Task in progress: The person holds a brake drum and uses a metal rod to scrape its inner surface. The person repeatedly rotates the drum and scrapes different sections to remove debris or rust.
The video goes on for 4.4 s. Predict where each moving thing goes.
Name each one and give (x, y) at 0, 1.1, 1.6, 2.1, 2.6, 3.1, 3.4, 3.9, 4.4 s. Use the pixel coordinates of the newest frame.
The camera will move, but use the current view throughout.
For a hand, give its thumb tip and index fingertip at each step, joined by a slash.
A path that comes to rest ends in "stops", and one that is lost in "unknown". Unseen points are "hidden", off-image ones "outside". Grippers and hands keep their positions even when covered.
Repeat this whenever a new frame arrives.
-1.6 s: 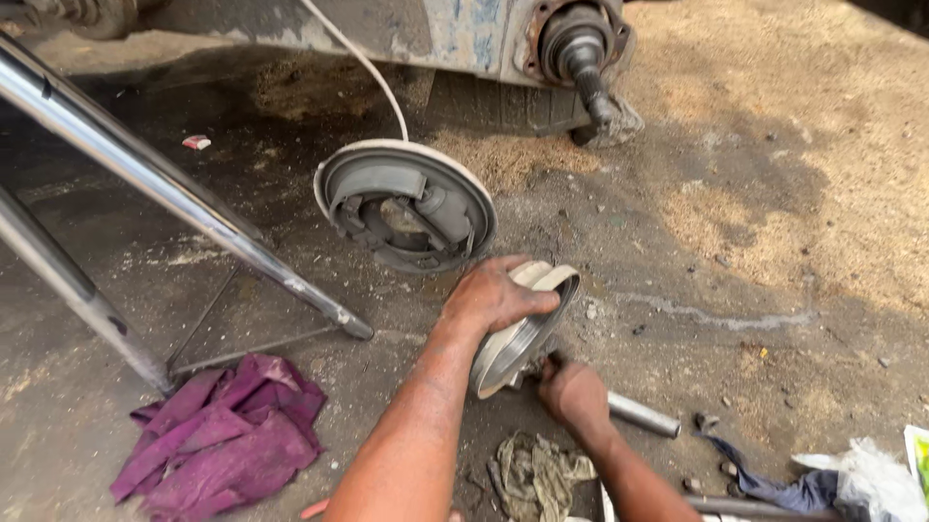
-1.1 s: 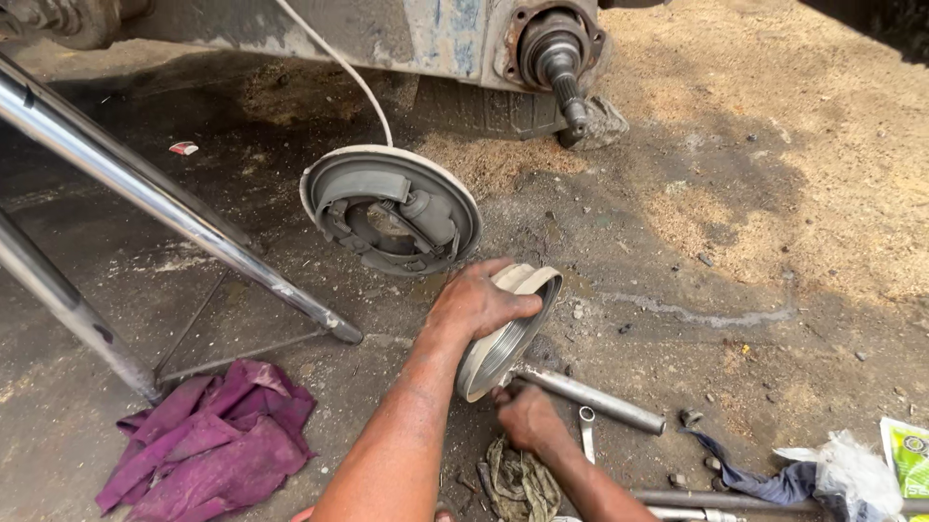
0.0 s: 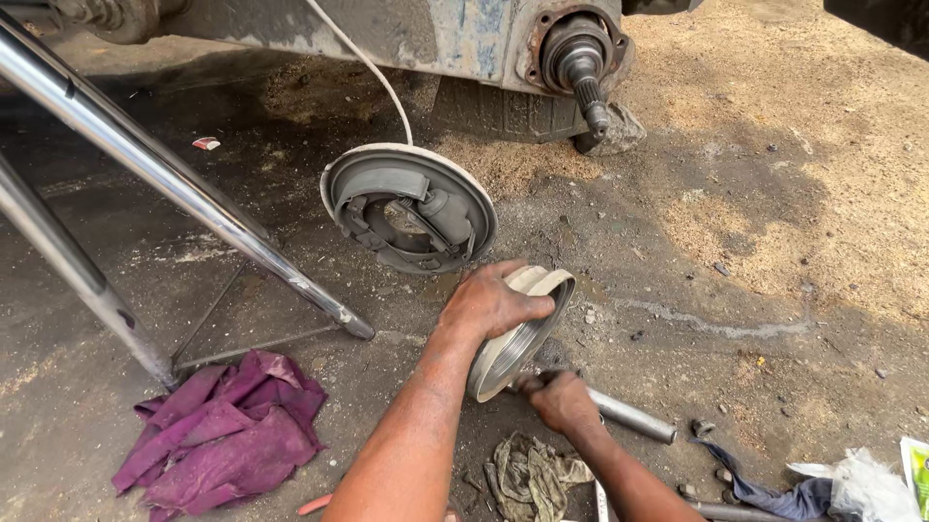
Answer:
small dark scraper: (540, 378) (530, 378) (508, 397) (538, 373) (508, 398) (540, 367) (525, 380) (529, 377) (507, 395)
right hand: (509, 385)/(518, 399) (523, 375)/(534, 396) (500, 392)/(503, 410) (518, 385)/(524, 411) (517, 376)/(521, 383) (526, 387)/(538, 389) (512, 381)/(525, 395) (515, 380)/(537, 399) (507, 388)/(529, 396)

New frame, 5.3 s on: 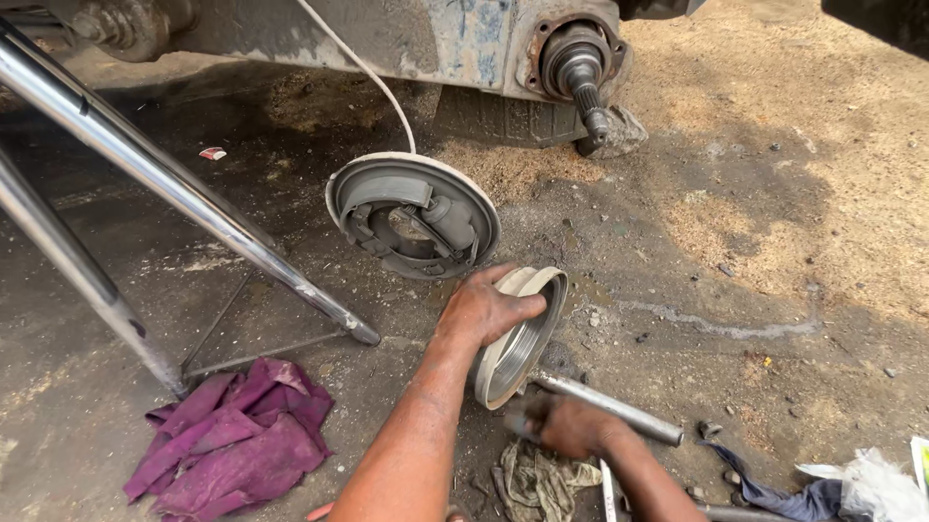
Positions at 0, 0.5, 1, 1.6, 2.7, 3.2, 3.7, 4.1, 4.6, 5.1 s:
metal brake drum: (520, 336) (514, 338) (512, 340) (534, 355) (518, 363) stops
small dark scraper: (523, 421) (564, 308) (547, 366) (582, 367) (566, 368) (555, 393) (543, 422) (537, 418) (550, 398) (549, 399)
left hand: (541, 308)/(511, 264) (536, 313)/(512, 270) (528, 312)/(509, 267) (549, 324)/(505, 285) (533, 346)/(511, 289) (532, 335)/(498, 282) (530, 333)/(496, 289) (530, 333)/(503, 288) stops
right hand: (529, 410)/(531, 414) (580, 319)/(577, 309) (565, 341)/(563, 341) (589, 374)/(602, 381) (569, 369)/(574, 376) (526, 440)/(532, 440) (538, 430)/(545, 438) (521, 426)/(528, 433) (520, 414)/(521, 417) (522, 427)/(532, 426)

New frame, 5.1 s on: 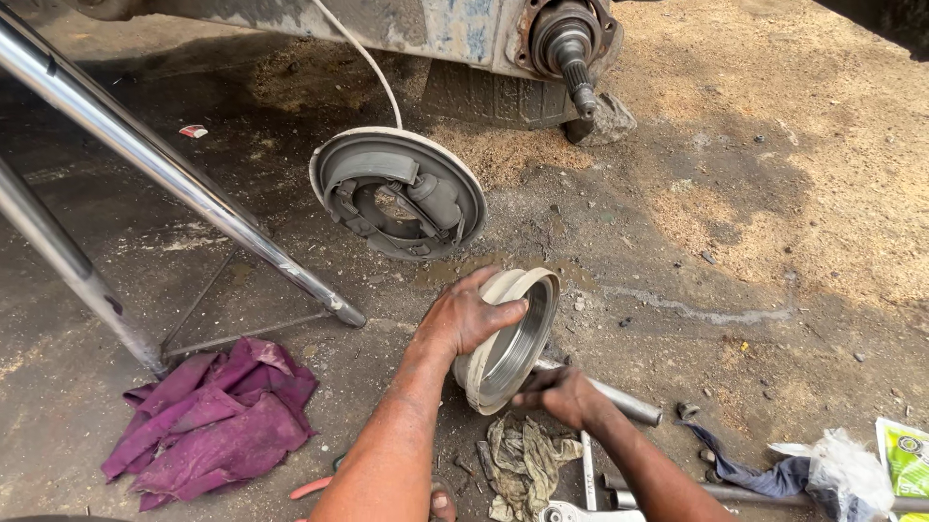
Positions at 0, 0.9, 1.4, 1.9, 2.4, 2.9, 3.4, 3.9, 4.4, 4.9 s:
metal brake drum: (508, 339) (516, 328) (516, 343) (515, 336) (515, 343) (522, 339) (515, 330) (537, 326) (542, 331) (532, 344)
small dark scraper: (540, 380) (534, 375) (555, 381) (545, 378) (520, 401) (556, 368) (558, 372) (560, 376) (562, 379) (538, 395)
left hand: (525, 314)/(499, 269) (536, 306)/(512, 259) (532, 312)/(504, 263) (535, 311)/(508, 264) (535, 314)/(508, 265) (534, 313)/(508, 265) (528, 291)/(494, 262) (544, 315)/(540, 277) (566, 321)/(544, 261) (559, 321)/(552, 263)
right hand: (513, 407)/(523, 406) (517, 399)/(524, 393) (520, 395)/(523, 389) (519, 393)/(520, 398) (497, 408)/(506, 405) (522, 388)/(546, 401) (540, 372)/(566, 366) (537, 385)/(555, 383) (547, 384)/(562, 380) (518, 398)/(526, 380)

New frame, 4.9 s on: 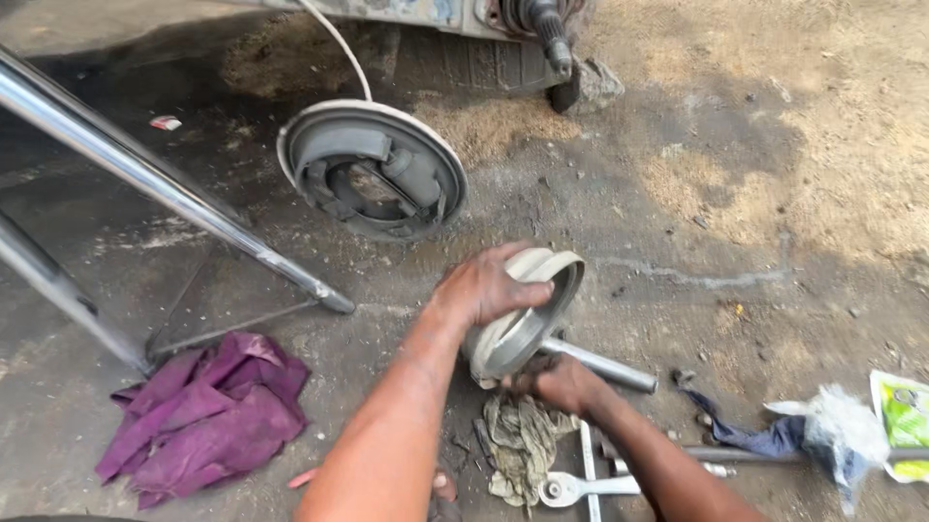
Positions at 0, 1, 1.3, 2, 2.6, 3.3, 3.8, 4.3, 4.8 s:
small dark scraper: (531, 367) (566, 335) (550, 341) (551, 352) (532, 364) (521, 362) (556, 351) (526, 355) (548, 352)
left hand: (548, 292)/(541, 234) (550, 289)/(533, 231) (553, 291)/(528, 232) (543, 293)/(527, 231) (557, 298)/(533, 235) (560, 293)/(538, 229) (549, 288)/(536, 234) (556, 289)/(531, 232) (570, 277)/(537, 225)
right hand: (512, 370)/(519, 352) (535, 359)/(545, 357) (518, 358)/(531, 355) (524, 374)/(532, 368) (512, 363)/(522, 373) (504, 369)/(511, 363) (520, 366)/(532, 365) (506, 374)/(518, 375) (514, 358)/(521, 352)

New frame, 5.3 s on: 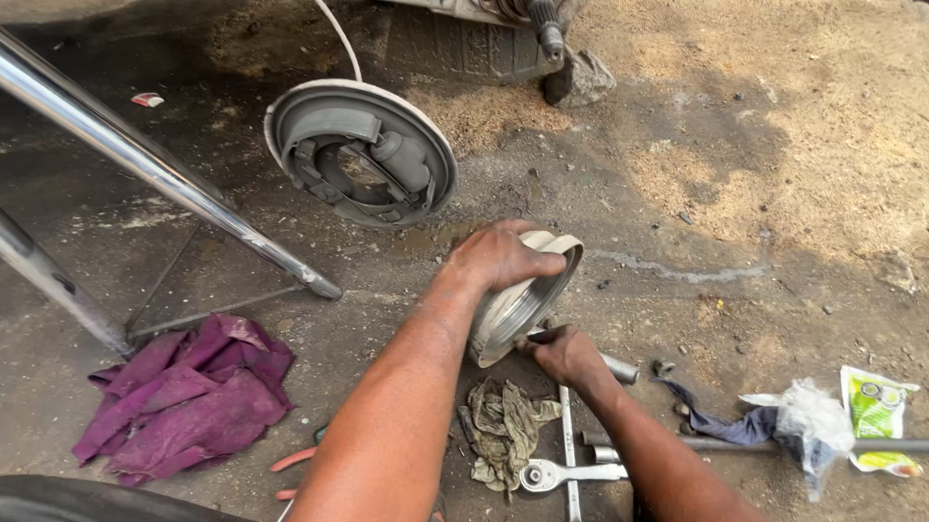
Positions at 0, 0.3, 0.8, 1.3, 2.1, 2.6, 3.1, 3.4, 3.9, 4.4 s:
small dark scraper: (541, 336) (546, 335) (583, 307) (557, 346) (567, 317) (526, 366) (522, 375) (555, 327) hidden hidden
left hand: (565, 273)/(546, 231) (567, 273)/(546, 233) (555, 268)/(526, 228) (555, 272)/(524, 240) (548, 270)/(522, 227) (557, 276)/(533, 226) (554, 267)/(526, 225) (555, 270)/(529, 228) (544, 278)/(528, 230) (544, 274)/(518, 234)
right hand: (522, 353)/(532, 362) (531, 369)/(529, 363) (578, 313)/(581, 300) (536, 353)/(539, 349) (542, 344)/(551, 347) (507, 366)/(508, 356) (515, 374)/(509, 392) (541, 334)/(541, 345) (524, 375)/(527, 389) (528, 372)/(539, 377)

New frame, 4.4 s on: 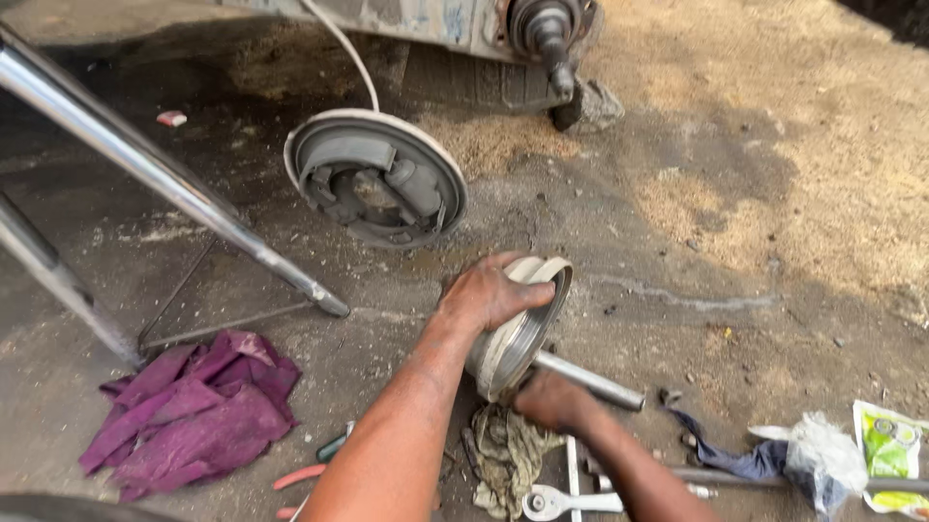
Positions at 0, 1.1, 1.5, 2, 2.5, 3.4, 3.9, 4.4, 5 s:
metal brake drum: (520, 328) (518, 329) (520, 328) (522, 326) (521, 326) (529, 337) (531, 351) (505, 307) (508, 322)
small dark scraper: hidden (516, 389) (537, 373) (534, 378) (527, 384) (565, 361) (568, 312) (572, 239) (551, 266)
left hand: (550, 298)/(524, 257) (547, 304)/(525, 257) (551, 305)/(528, 257) (548, 302)/(530, 258) (555, 300)/(531, 252) (571, 323)/(518, 249) (533, 427)/(608, 333) (526, 301)/(458, 210) (521, 299)/(464, 246)
right hand: (529, 396)/(540, 401) (507, 395)/(512, 405) (512, 388)/(533, 404) (520, 378)/(527, 385) (507, 398)/(520, 402) (553, 363)/(571, 382) (591, 309)/(581, 340) (589, 235)/(561, 241) (550, 250)/(547, 255)

